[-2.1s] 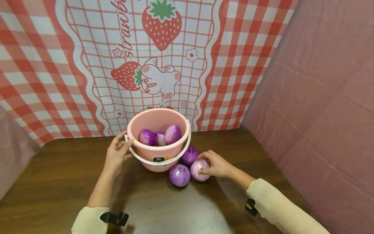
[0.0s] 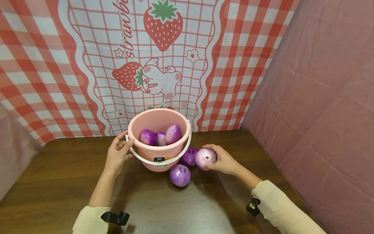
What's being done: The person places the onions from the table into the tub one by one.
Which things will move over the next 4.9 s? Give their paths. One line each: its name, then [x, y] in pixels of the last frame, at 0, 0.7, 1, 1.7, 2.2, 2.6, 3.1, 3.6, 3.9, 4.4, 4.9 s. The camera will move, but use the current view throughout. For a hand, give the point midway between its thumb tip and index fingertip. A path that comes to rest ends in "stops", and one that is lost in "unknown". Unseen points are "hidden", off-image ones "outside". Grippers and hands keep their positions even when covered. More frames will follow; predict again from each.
pale purple onion: [205, 159] [208, 148] [208, 143] [202, 132] [198, 127] [192, 123] [187, 120] [181, 120] [178, 121] [171, 122] [165, 120]
right hand: [206, 157] [209, 146] [209, 141] [203, 129] [200, 124] [194, 120] [188, 118] [183, 117] [180, 117] [172, 118] [167, 115]

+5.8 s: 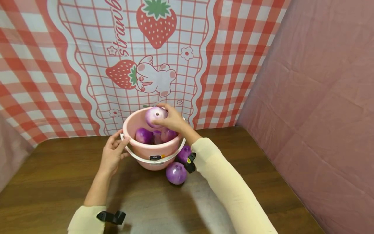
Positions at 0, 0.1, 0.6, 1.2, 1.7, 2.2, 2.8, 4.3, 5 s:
pale purple onion: [156, 118] [155, 117] [156, 119] [155, 120] [155, 121] [154, 123] stops
right hand: [158, 114] [158, 113] [159, 114] [158, 115] [157, 116] [155, 119] [155, 120] [171, 110] [183, 112]

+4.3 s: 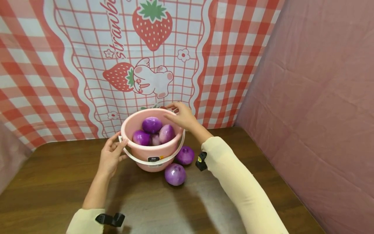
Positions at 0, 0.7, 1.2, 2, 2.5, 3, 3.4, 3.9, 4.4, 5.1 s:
dark purple onion: [185, 155] [185, 155] [185, 155] [185, 155] [185, 155] [185, 155] [184, 153] [184, 153] [187, 150] [194, 142]
right hand: [169, 111] [181, 113] [187, 119] [192, 132] [191, 144] [189, 151] [189, 153] [189, 153] [192, 150] [202, 142]

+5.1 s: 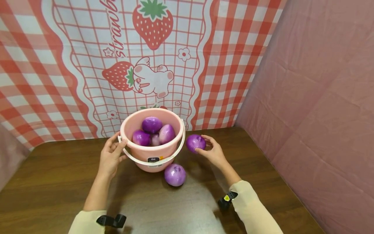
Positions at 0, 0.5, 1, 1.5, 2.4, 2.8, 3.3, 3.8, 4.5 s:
dark purple onion: [196, 144] [199, 138] [200, 135] [200, 130] [198, 122] [196, 119] [190, 117] [186, 115] [177, 115]
right hand: [202, 143] [205, 137] [206, 133] [207, 129] [204, 121] [202, 118] [197, 116] [192, 113] [183, 114]

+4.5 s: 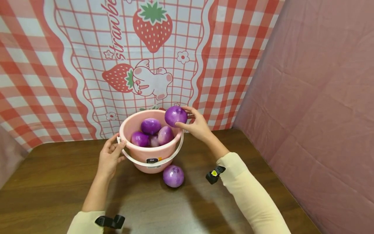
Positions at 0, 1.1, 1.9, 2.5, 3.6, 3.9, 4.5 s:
dark purple onion: [176, 116] [163, 117] [154, 119] [150, 120] [149, 123] [148, 126] [152, 146]
right hand: [182, 115] [169, 115] [160, 116] [156, 117] [153, 119] stops

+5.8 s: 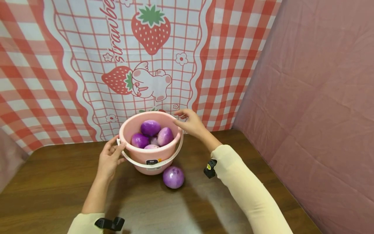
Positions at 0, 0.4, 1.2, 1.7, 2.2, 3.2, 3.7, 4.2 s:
right hand: [177, 118] [183, 121] [187, 126] [188, 130] [187, 139] [181, 159] [180, 166] [176, 171]

